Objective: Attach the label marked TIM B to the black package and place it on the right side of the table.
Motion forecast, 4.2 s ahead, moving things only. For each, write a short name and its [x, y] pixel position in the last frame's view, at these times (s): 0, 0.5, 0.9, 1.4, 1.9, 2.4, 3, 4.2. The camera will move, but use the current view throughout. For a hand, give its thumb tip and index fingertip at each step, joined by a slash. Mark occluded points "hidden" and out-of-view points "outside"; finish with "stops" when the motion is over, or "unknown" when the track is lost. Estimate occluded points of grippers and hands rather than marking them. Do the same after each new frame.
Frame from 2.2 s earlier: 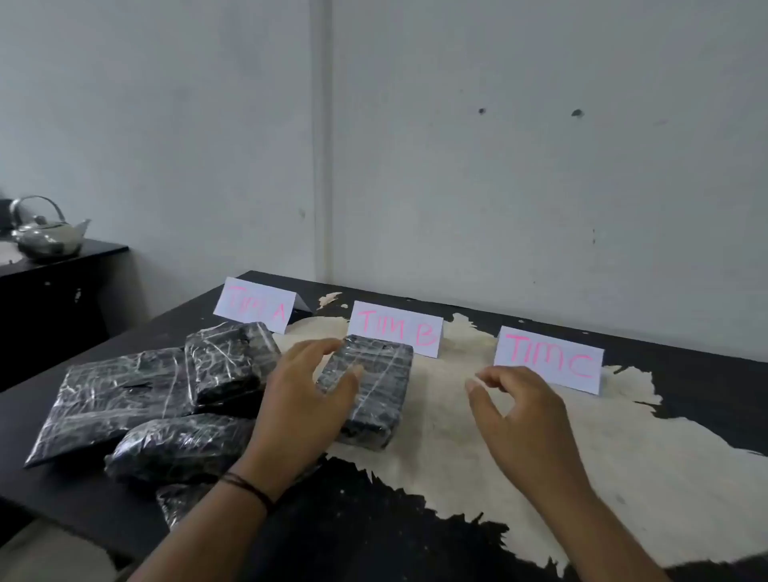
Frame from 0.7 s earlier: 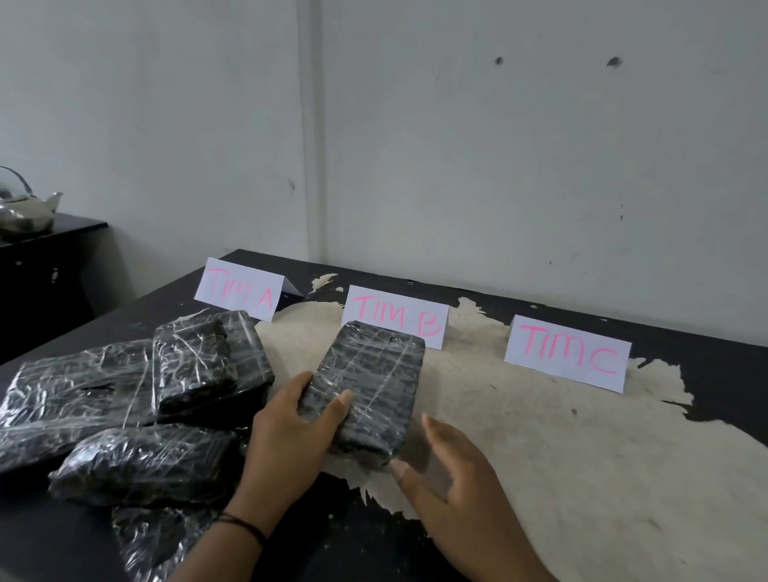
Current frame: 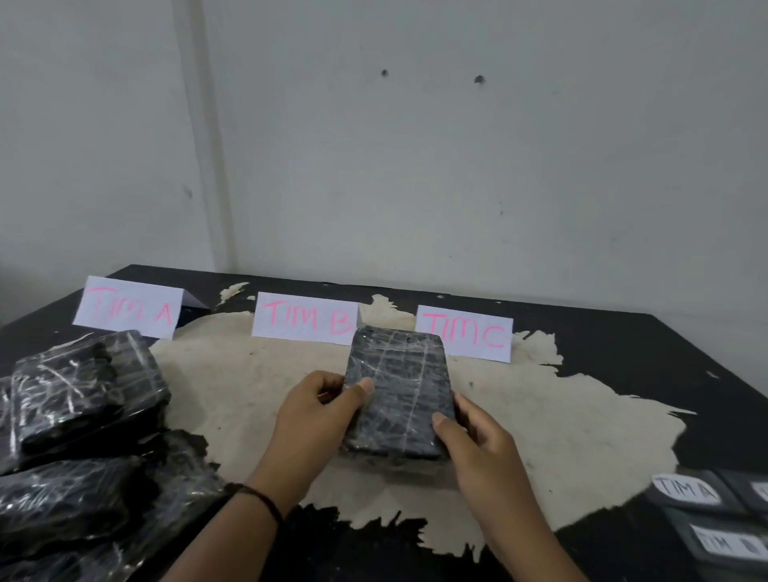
thick black wrapped package: [397, 394] [425, 425] [430, 430] [432, 433] stops
left hand: [368, 381]/[360, 395] [397, 426]/[393, 389] [404, 431]/[395, 391] [408, 426]/[394, 391] [521, 452]/[511, 415] [693, 535]/[699, 528] [690, 566]/[687, 554] [695, 534]/[669, 501]
right hand: [432, 411]/[433, 382] [467, 440]/[466, 410] [474, 436]/[483, 405] [474, 430]/[484, 404] [564, 466]/[559, 443] outside outside outside/[767, 553]

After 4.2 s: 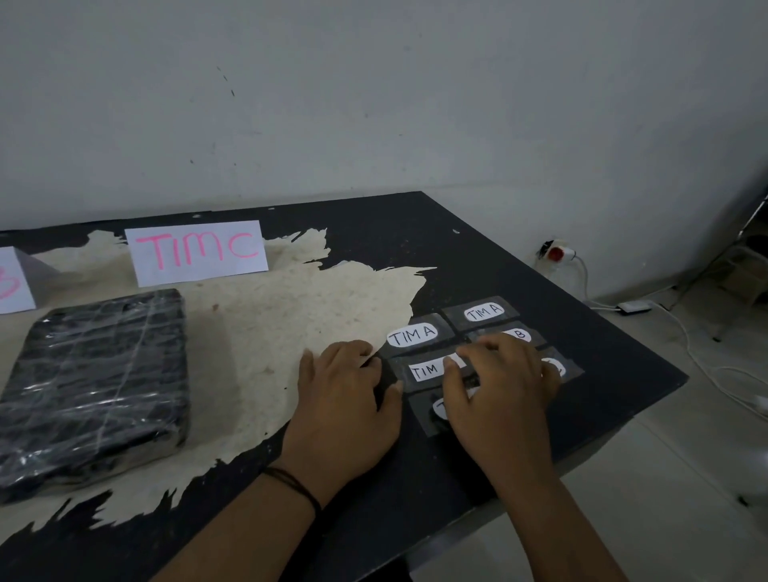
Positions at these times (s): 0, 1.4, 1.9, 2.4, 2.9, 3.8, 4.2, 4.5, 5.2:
rectangular TIM B label: [437, 366] [434, 355] [349, 308] [127, 304] [86, 330] [107, 350] [106, 352] [101, 353] [124, 352]
left hand: [401, 373]/[392, 352] [399, 336]/[385, 307] [331, 303]/[296, 257] [46, 285]/[6, 244] [20, 322]/outside [42, 346]/outside [48, 348]/outside [50, 349]/outside [52, 338]/[27, 336]
right hand: [454, 363]/[454, 364] [480, 367]/[490, 328] [419, 323]/[422, 307] [208, 288]/[202, 295] [133, 296]/[156, 278] [153, 313]/[199, 260] [151, 322]/[191, 251] [153, 325]/[180, 246] [163, 320]/[206, 282]

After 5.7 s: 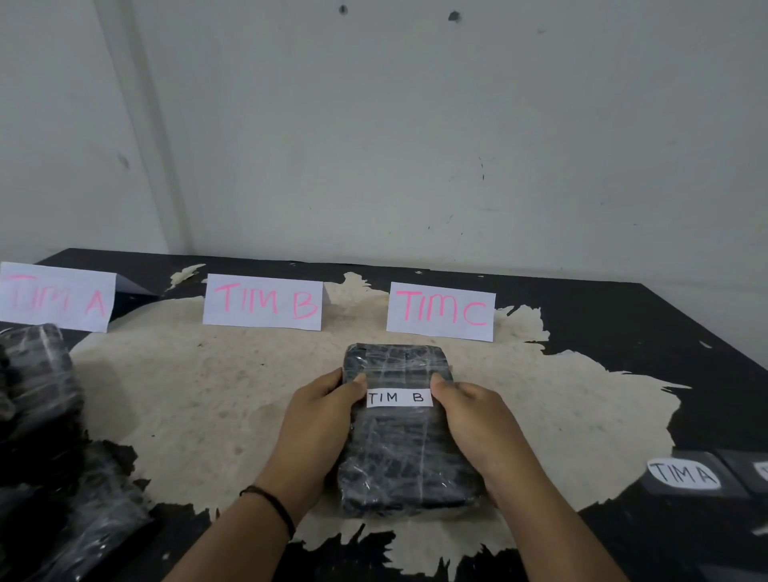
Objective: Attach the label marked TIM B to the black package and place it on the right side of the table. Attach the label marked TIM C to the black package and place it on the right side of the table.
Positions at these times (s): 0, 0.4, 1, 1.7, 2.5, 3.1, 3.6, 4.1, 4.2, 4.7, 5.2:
thick black wrapped package: [404, 428] [406, 426] [410, 418] [519, 361] [552, 342] [558, 332] [559, 318] [551, 320] stops
rectangular TIM B label: [400, 397] [404, 396] [404, 388] [514, 340] [553, 322] [555, 319] [556, 304] stops
left hand: [363, 378]/[383, 379] [379, 375]/[362, 357] [386, 389]/[351, 348] [416, 353]/[418, 386] [423, 381]/[409, 348] [425, 382]/[411, 351] [425, 375]/[410, 350] [329, 345]/[322, 314] [238, 359]/[239, 313] outside outside
right hand: [431, 371]/[422, 407] [436, 367]/[415, 392] [433, 405]/[425, 404] [531, 361]/[547, 356] [582, 331]/[605, 326] [530, 366]/[539, 334] [535, 354]/[552, 314] [415, 357]/[439, 308] [338, 364]/[360, 325] [96, 492]/[130, 454] [110, 500]/[135, 452]

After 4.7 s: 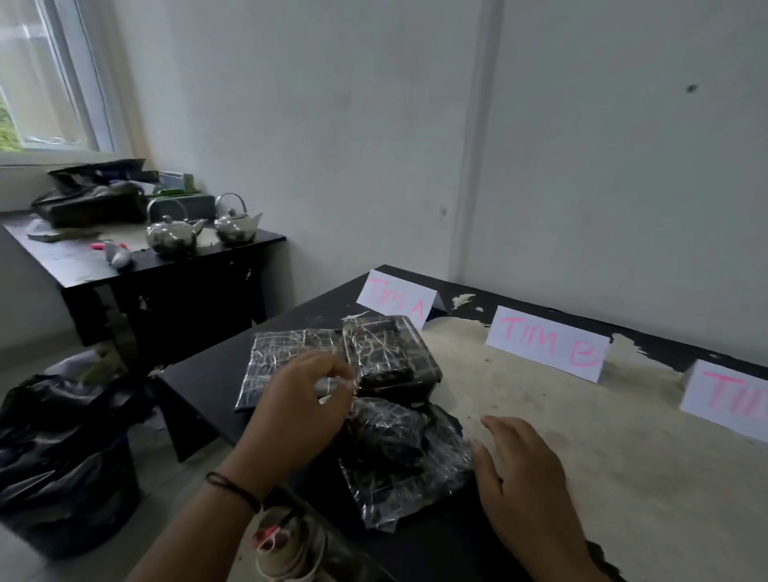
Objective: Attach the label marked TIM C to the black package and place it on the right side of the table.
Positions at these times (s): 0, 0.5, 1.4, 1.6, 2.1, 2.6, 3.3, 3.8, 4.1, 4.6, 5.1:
flat black wrapped package: [286, 360] [286, 360] [271, 324] [257, 281] [523, 330] outside outside outside stops
left hand: [349, 381]/[358, 382] [353, 371]/[338, 353] [287, 335]/[232, 334] [270, 296]/[222, 285] [520, 344]/[487, 309] [756, 514]/[719, 479] [757, 546]/[682, 476] outside outside outside outside
right hand: [471, 440]/[476, 424] [469, 450]/[475, 424] [471, 456]/[480, 435] [473, 455]/[479, 433] [673, 416]/[649, 404] outside outside outside unknown

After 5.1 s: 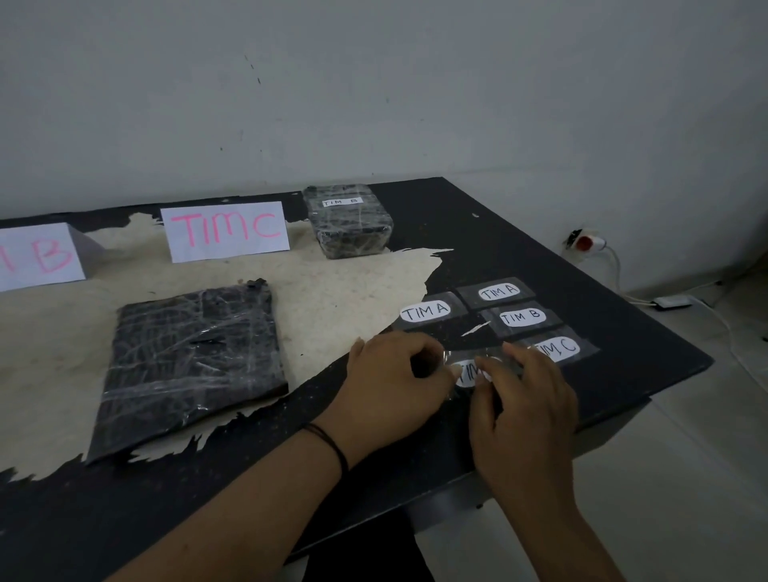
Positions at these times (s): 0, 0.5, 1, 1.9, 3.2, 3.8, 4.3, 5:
oval TIM C label: [473, 372] [480, 371] [414, 327] [158, 299] [191, 341] [192, 342] stops
left hand: [461, 361]/[452, 361] [456, 356]/[445, 317] [382, 315]/[369, 271] [105, 299]/[138, 308] [174, 330]/[144, 351] [167, 349]/[184, 336] [178, 354]/[192, 372] [172, 349]/[182, 371]
right hand: [488, 380]/[482, 366] [495, 378]/[514, 340] [463, 329]/[485, 299] [189, 285]/[180, 291] [197, 328]/[219, 324] [199, 331]/[223, 326] [205, 328]/[249, 293] [218, 320]/[268, 277]

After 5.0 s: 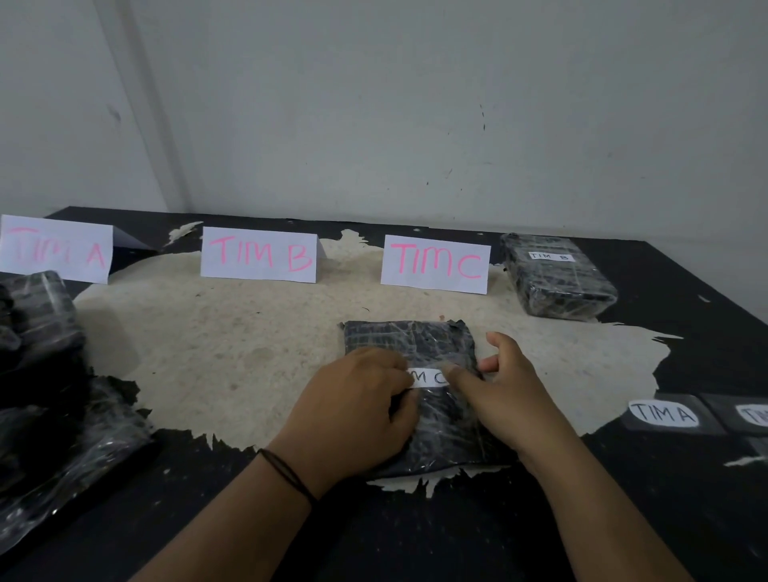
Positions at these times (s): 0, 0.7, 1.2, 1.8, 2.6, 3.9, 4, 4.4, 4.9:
flat black wrapped package: [426, 400] [415, 398] [412, 364] [410, 357] [467, 333] [679, 291] [670, 292] [656, 297] [659, 287]
oval TIM C label: [422, 378] [415, 377] [413, 351] [411, 342] [459, 313] [669, 281] [660, 283] [661, 291] [657, 279]
left hand: [420, 386]/[409, 403] [391, 358]/[348, 387] [359, 324]/[370, 299] [367, 345]/[374, 304] [411, 330]/[427, 310] [501, 339]/[489, 308] stops
right hand: [442, 361]/[484, 326] [425, 369]/[482, 331] [429, 348]/[498, 306] [436, 361]/[445, 339] [523, 394]/[498, 362] [720, 290]/[727, 298] [709, 290]/[723, 308] [675, 317]/[707, 310] [618, 324]/[616, 307]

